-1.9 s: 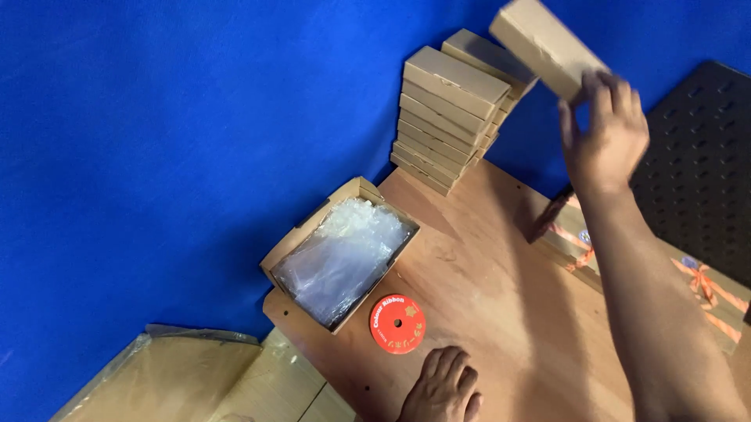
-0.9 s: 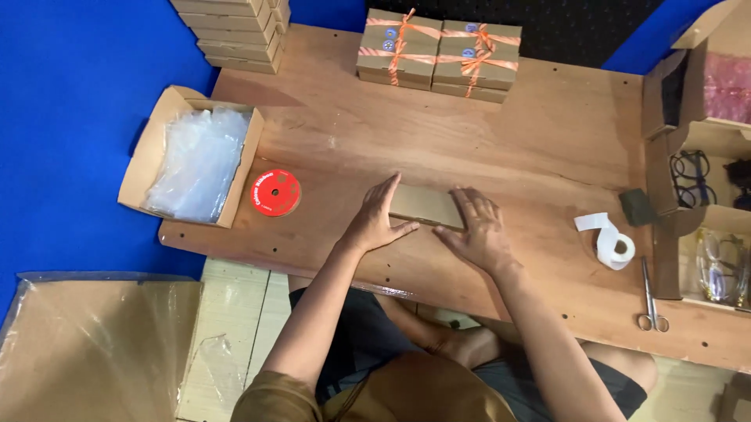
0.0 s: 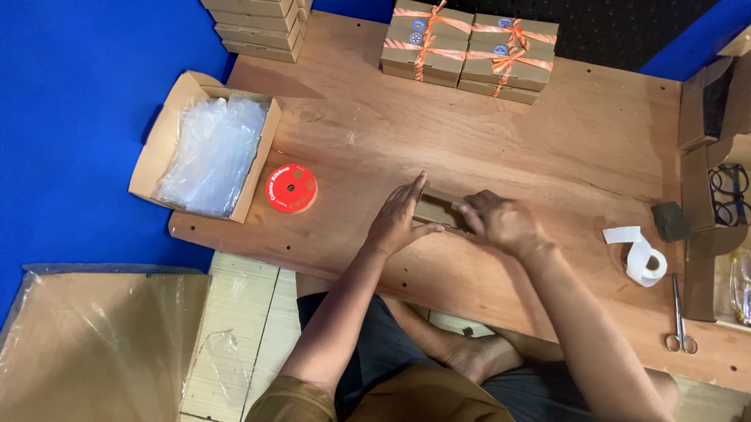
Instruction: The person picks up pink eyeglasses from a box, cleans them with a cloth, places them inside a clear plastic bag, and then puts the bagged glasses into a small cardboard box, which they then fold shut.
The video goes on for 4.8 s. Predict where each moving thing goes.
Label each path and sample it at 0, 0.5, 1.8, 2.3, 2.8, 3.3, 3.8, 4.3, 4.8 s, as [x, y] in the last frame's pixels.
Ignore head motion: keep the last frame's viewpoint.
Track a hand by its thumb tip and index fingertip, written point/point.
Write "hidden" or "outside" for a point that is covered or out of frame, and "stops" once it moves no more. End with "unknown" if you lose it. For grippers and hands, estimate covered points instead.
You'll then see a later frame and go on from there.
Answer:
small cardboard box: [444, 213] [463, 212] [462, 215] [461, 213] [458, 211] [472, 205] stops
red ribbon spool: [291, 188] [291, 188] [291, 188] [291, 188] [291, 188] [291, 188] [291, 188] [295, 192] [343, 211]
left hand: [440, 233]/[424, 173] [445, 232]/[419, 174] [430, 202]/[416, 203] [431, 199]/[414, 205] [429, 196]/[416, 203] [425, 200]/[414, 182] [416, 197]/[401, 179] [323, 202]/[276, 172] [369, 226]/[327, 185]
right hand: [466, 215]/[471, 203] [518, 201]/[526, 183] [486, 218]/[511, 191] [488, 219]/[513, 186] [493, 217]/[504, 187] [504, 215]/[532, 181] [535, 213]/[546, 190] [544, 211]/[552, 197] [556, 211]/[567, 196]

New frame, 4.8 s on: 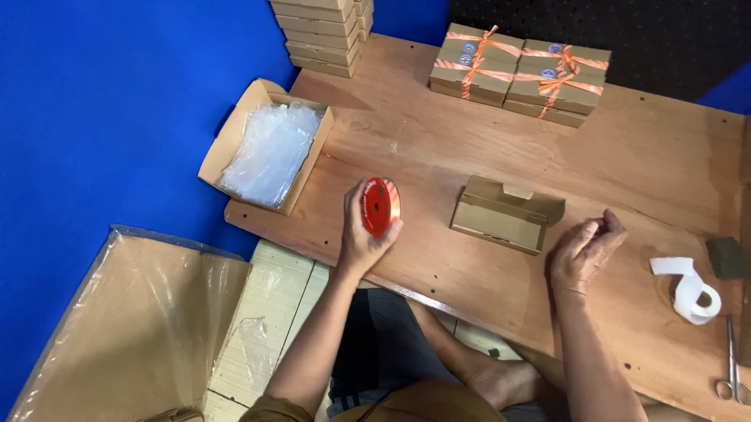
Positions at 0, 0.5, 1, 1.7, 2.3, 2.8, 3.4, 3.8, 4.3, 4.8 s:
red ribbon spool: [379, 205] [360, 196] [332, 199] stops
pink eyeglasses: hidden hidden hidden hidden hidden hidden outside outside outside [596, 261]
left hand: [402, 222]/[366, 180] [387, 210]/[347, 177] [421, 227]/[415, 216] [553, 295]/[556, 293] [550, 292]/[553, 289] [544, 294]/[545, 289] [543, 294]/[546, 291] [541, 294]/[545, 291] [544, 295]/[545, 292] [549, 289]/[550, 270]
right hand: [593, 227]/[606, 212] [571, 268]/[589, 259] [636, 326]/[641, 329] [635, 329]/[635, 326] outside outside outside outside outside [595, 283]/[596, 278]

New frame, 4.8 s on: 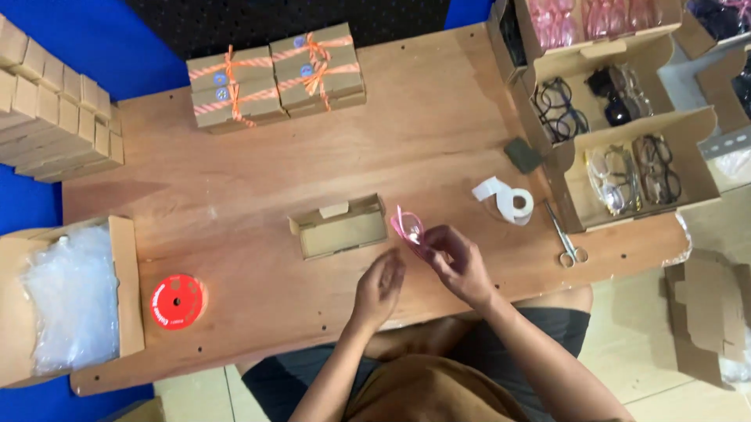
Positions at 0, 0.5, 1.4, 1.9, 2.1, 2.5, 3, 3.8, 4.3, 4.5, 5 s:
pink eyeglasses: [414, 234] [406, 276] [332, 288] [344, 283] [354, 292] [333, 287] [337, 269] [359, 289] [338, 265] [353, 274] [334, 269]
dark cleaning cloth: [522, 155] [522, 155] [412, 216] [349, 304] [350, 299] [375, 277] [368, 247] [362, 261] [360, 327] [362, 300] [368, 303]
left hand: [401, 272]/[397, 252] [392, 264]/[395, 253] [314, 278]/[298, 251] [334, 284]/[328, 259] [346, 285]/[343, 258] [323, 276]/[314, 261] [323, 256]/[317, 239] [349, 268]/[351, 248] [327, 252]/[327, 235] [349, 263]/[347, 242] [319, 251]/[322, 230]
right hand: [425, 252]/[423, 246] [437, 253]/[434, 249] [423, 229]/[421, 208] [365, 296]/[350, 296] [361, 292]/[349, 291] [379, 278]/[375, 269] [368, 253]/[367, 235] [352, 260]/[353, 257] [350, 327]/[348, 321] [356, 293]/[355, 290] [373, 308]/[372, 293]

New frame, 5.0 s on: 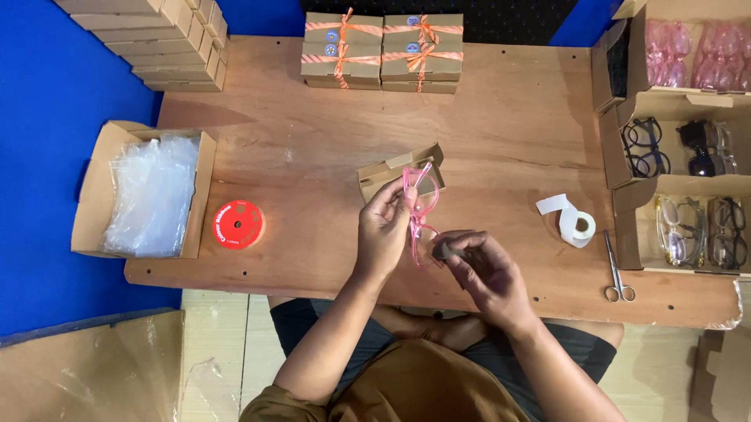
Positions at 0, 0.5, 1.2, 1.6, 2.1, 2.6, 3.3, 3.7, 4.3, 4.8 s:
pink eyeglasses: [419, 215] [427, 213] [424, 214] [426, 218] [435, 219] [454, 233] [459, 236] [460, 229] [469, 217] [454, 238]
dark cleaning cloth: [448, 251] [452, 244] [460, 245] [465, 245] [482, 228] [477, 235] [480, 241] [471, 241] [468, 238] [463, 260]
left hand: [411, 193]/[416, 176] [424, 231]/[440, 220] [433, 229]/[440, 216] [441, 232]/[449, 215] [448, 241]/[442, 226] [447, 247]/[453, 244] [406, 227]/[410, 240] [367, 204]/[409, 206] [445, 250]/[439, 252] [435, 242]/[451, 223]
right hand: [448, 259]/[449, 247] [453, 245]/[458, 242] [448, 242]/[451, 238] [454, 238]/[458, 235] [486, 224]/[479, 208] [456, 234]/[452, 232] [459, 238]/[460, 244] [464, 230]/[462, 238] [477, 216]/[463, 225] [469, 234]/[454, 245]

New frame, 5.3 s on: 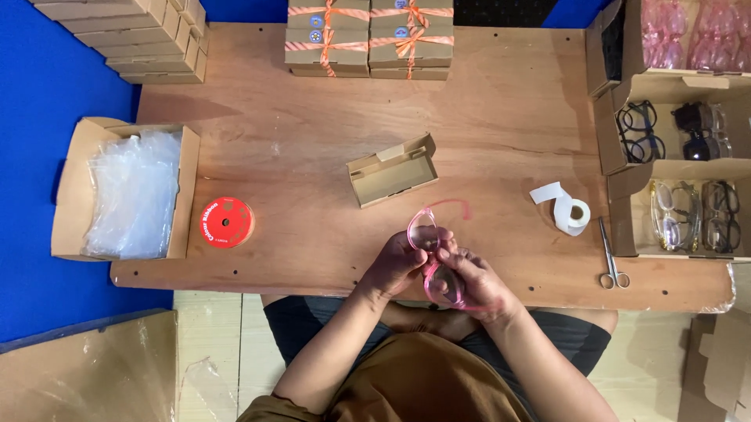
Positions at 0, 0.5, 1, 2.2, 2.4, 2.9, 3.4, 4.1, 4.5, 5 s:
pink eyeglasses: [433, 258] [420, 253] [425, 267] [427, 263] [435, 257] [436, 261] [435, 256] [432, 261] [424, 247] [426, 234]
dark cleaning cloth: [442, 282] [469, 248] [442, 230] [453, 231] [446, 235] [459, 233] [450, 239] [454, 234] [482, 242] [453, 252]
left hand: [427, 255]/[447, 232] [417, 247]/[437, 231] [422, 248]/[434, 247] [430, 227]/[434, 252] [427, 221]/[438, 247] [431, 231]/[443, 251] [429, 225]/[449, 242] [427, 227]/[446, 241] [406, 212]/[440, 213] [407, 222]/[437, 202]
right hand: [444, 247]/[442, 261] [470, 250]/[465, 234] [433, 233]/[435, 222] [451, 222]/[449, 219] [436, 238]/[436, 231] [453, 224]/[452, 219] [445, 242]/[444, 239] [453, 228]/[457, 226] [474, 239]/[474, 232] [438, 257]/[449, 245]

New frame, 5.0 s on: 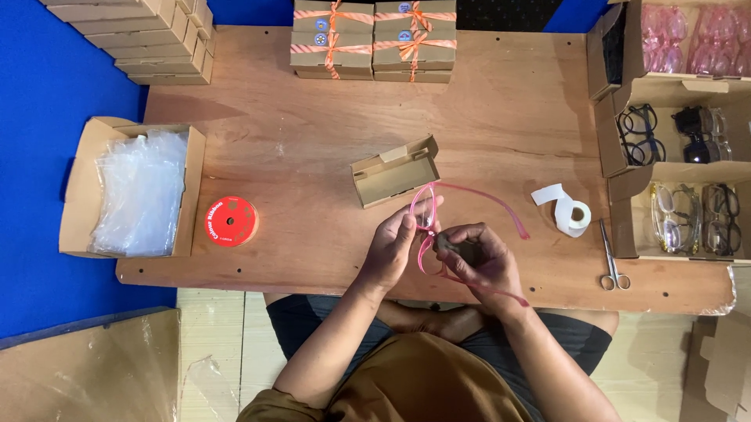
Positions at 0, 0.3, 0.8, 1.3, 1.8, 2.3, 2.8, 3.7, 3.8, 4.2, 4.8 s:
pink eyeglasses: [428, 231] [423, 237] [416, 231] [415, 247] [416, 247] [423, 244] [422, 237] [404, 229] [410, 235] [429, 249] [438, 238]
dark cleaning cloth: [455, 249] [463, 247] [467, 233] [456, 236] [450, 237] [448, 230] [463, 248] [479, 252] [480, 259] [458, 254] [450, 255]
left hand: [410, 218]/[439, 199] [415, 236]/[435, 222] [420, 237]/[431, 229] [433, 243]/[431, 228] [424, 239]/[427, 229] [435, 241]/[434, 228] [442, 238]/[440, 226] [404, 231]/[410, 216] [415, 238]/[423, 224] [448, 251]/[443, 239] [445, 243]/[448, 228]
right hand: [440, 254]/[451, 242] [448, 250]/[459, 240] [461, 233]/[470, 224] [443, 238]/[457, 234] [448, 237]/[447, 236] [444, 230]/[445, 232] [447, 237]/[448, 238] [493, 258]/[487, 251] [488, 272]/[490, 258] [450, 261]/[451, 246] [447, 257]/[450, 246]

